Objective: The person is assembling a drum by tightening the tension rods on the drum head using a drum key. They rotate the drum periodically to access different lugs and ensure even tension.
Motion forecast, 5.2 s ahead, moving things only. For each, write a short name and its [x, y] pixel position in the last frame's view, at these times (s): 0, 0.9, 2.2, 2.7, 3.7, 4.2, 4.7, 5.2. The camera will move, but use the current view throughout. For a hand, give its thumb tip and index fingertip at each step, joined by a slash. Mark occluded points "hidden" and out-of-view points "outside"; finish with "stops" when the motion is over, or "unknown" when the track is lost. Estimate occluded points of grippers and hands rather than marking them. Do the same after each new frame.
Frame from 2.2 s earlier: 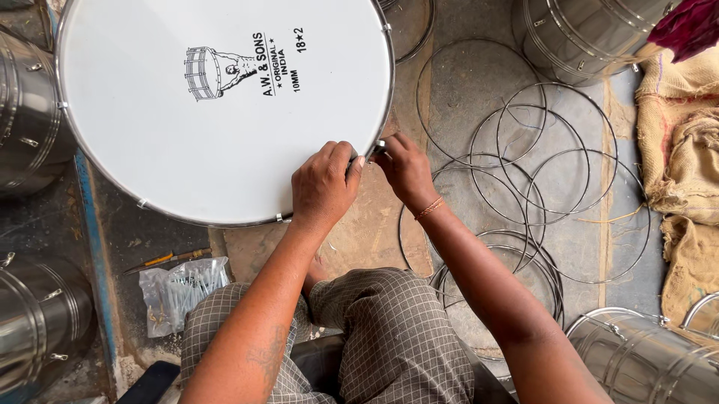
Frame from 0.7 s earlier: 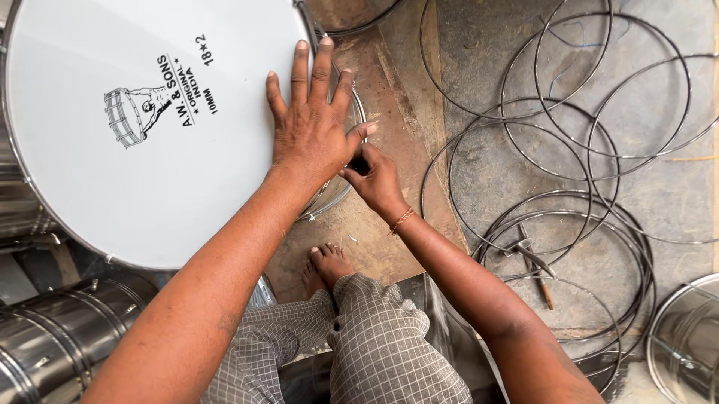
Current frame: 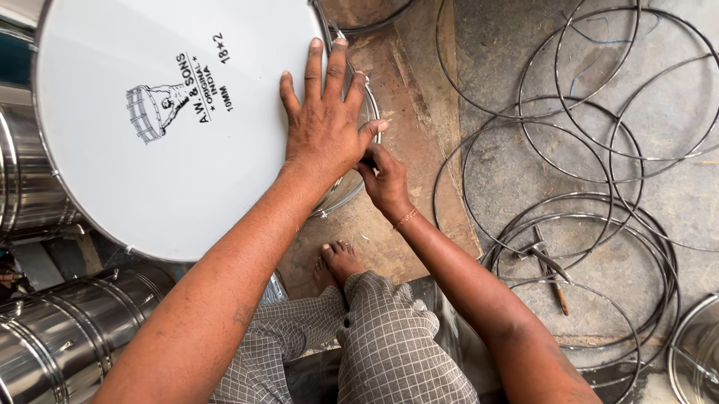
steel drum with white printed head: [197, 123] [205, 115] [213, 108] [214, 109] [186, 110] [126, 185] [166, 260] [166, 260]
left hand: [385, 125]/[359, 77] [387, 122]/[362, 79] [385, 121]/[359, 78] [381, 121]/[356, 78] [383, 121]/[357, 72] [373, 183]/[357, 130] [350, 376]/[350, 368] [382, 326]/[389, 314]
right hand: [351, 165]/[361, 148] [355, 164]/[363, 142] [348, 171]/[358, 143] [345, 165]/[351, 143] [347, 156]/[349, 145] [354, 220]/[352, 203] outside/[571, 376] outside

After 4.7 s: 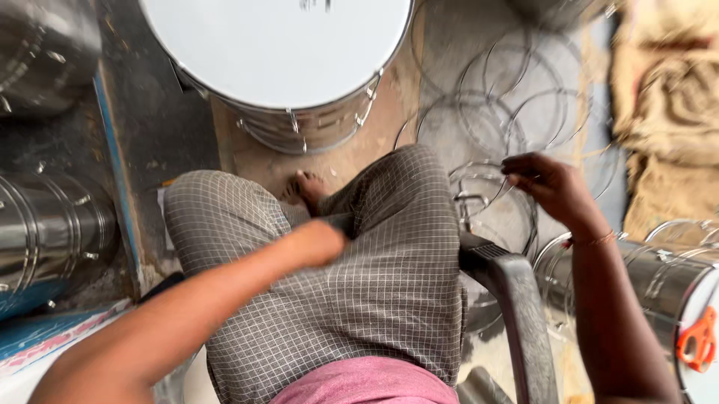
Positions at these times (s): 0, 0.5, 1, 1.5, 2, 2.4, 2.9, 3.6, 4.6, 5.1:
steel drum with white printed head: [281, 34] [281, 34] [281, 34] [281, 34] [281, 34] [281, 34] [264, 2] outside outside outside
small steel wrench: hidden hidden hidden hidden [339, 206] [356, 197] [429, 103] [341, 137] [335, 142] [377, 111]
left hand: [332, 251]/[332, 247] [356, 222]/[361, 214] [356, 227]/[359, 223] [351, 221]/[355, 212] [340, 194]/[334, 183] [343, 162]/[329, 148] [330, 100]/[320, 98] [364, 79]/[353, 68] [379, 77]/[369, 18] [375, 75]/[372, 18]
right hand: [508, 180]/[505, 165] [517, 249]/[508, 228] [517, 271]/[504, 249] [489, 295]/[484, 272] [437, 286]/[430, 262] [363, 205]/[361, 186] [429, 107]/[426, 109] [346, 129]/[346, 128] [339, 135]/[338, 134] [375, 110]/[374, 119]

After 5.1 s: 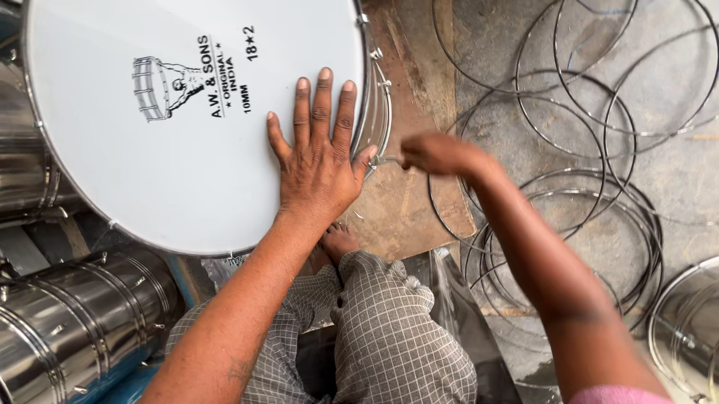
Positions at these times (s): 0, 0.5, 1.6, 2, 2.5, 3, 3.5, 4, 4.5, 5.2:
steel drum with white printed head: [197, 101] [197, 101] [197, 101] [197, 101] [197, 101] [197, 101] [197, 101] [197, 101] [197, 101] [244, 82]
small steel wrench: [400, 162] [354, 207] [385, 186] [388, 198] [374, 194] [387, 205] [380, 173] [367, 218] [384, 170] [402, 161]
left hand: [375, 152]/[350, 89] [371, 152]/[347, 88] [364, 151]/[342, 89] [363, 149]/[344, 89] [361, 149]/[340, 90] [360, 149]/[341, 89] [357, 152]/[337, 91] [355, 147]/[337, 89] [358, 148]/[339, 90] [157, 172]/[135, 175]
right hand: [396, 165]/[399, 169] [350, 213]/[352, 208] [383, 185]/[381, 187] [389, 205]/[392, 203] [370, 193]/[368, 194] [386, 209]/[386, 206] [378, 177]/[387, 181] [364, 218]/[367, 212] [382, 170]/[389, 176] [381, 169]/[396, 171]

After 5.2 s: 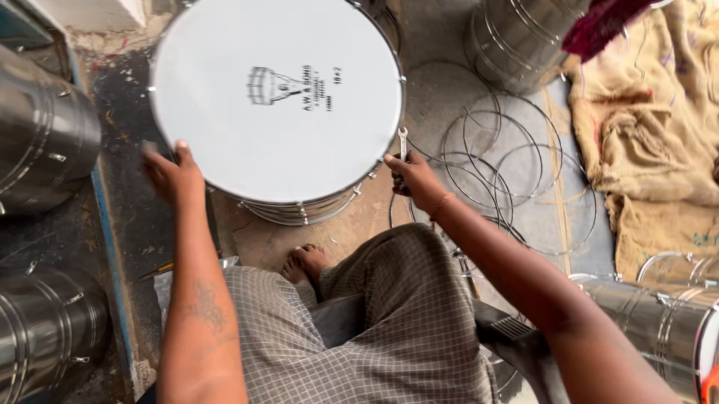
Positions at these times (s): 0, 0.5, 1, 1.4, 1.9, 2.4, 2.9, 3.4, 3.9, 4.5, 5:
steel drum with white printed head: [276, 99] [280, 105] [253, 68] [283, 75] stops
small steel wrench: [402, 157] [412, 123] [393, 193] [345, 198] [380, 163] [342, 204] [361, 192] [378, 194] [378, 176] [352, 200] [377, 162]
left hand: [186, 144]/[160, 143] [220, 171]/[210, 175] [310, 151]/[291, 157] [397, 133]/[384, 89] [393, 133]/[383, 89] [388, 133]/[380, 92] [386, 132]/[380, 90] [384, 135]/[378, 93] [382, 133]/[378, 92] stops
right hand: [388, 161]/[396, 166] [400, 126]/[401, 131] [387, 186]/[385, 186] [345, 192]/[342, 192] [376, 164]/[376, 171] [342, 195]/[342, 193] [362, 189]/[354, 186] [380, 195]/[378, 198] [370, 176]/[367, 179] [352, 200]/[349, 200] [376, 166]/[381, 170]

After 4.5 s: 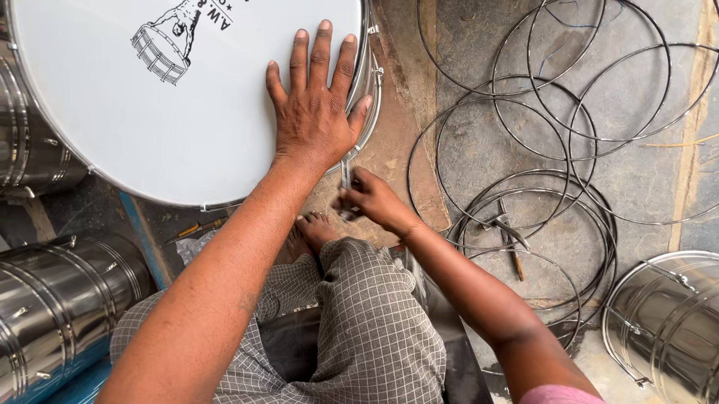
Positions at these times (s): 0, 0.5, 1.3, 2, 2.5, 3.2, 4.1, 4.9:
small steel wrench: [346, 187] [384, 127] [341, 188] [383, 167] [360, 179] [349, 176] [342, 182] [322, 194]
right hand: [345, 189]/[345, 186] [382, 134]/[392, 136] [337, 187]/[340, 184] [381, 175]/[383, 176] [356, 183]/[360, 183] [346, 178]/[345, 176] [339, 183]/[336, 180] [325, 189]/[326, 182]

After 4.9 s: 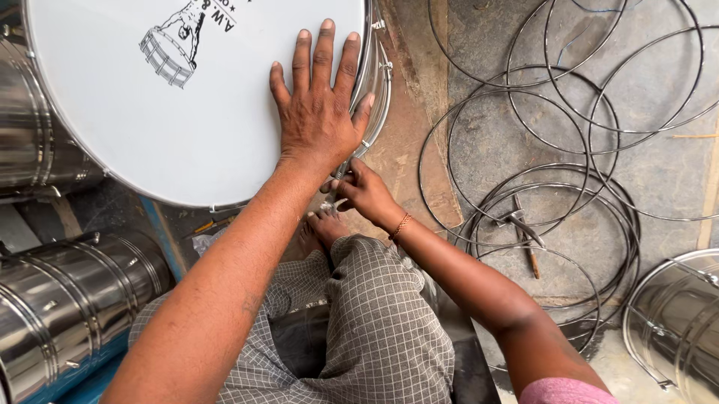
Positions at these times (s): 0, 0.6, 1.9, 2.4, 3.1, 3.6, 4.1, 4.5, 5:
steel drum with white printed head: [197, 63] [197, 63] [213, 54] [252, 57] [219, 47] stops
small steel wrench: [335, 189] [379, 180] [404, 164] [408, 138] [378, 200] [367, 184] [391, 180] [350, 200] [399, 157]
left hand: [369, 99]/[353, 37] [368, 99]/[353, 37] [139, 118]/[106, 119] [173, 135]/[174, 142] [366, 144]/[333, 88] [390, 122]/[370, 51] [387, 121]/[371, 54] [384, 117]/[370, 53] [382, 114]/[368, 51]
right hand: [337, 184]/[339, 176] [378, 186]/[380, 186] [388, 161]/[402, 156] [390, 128]/[405, 122] [372, 211]/[373, 204] [367, 185]/[361, 180] [390, 184]/[392, 182] [350, 190]/[348, 180] [397, 166]/[396, 162]

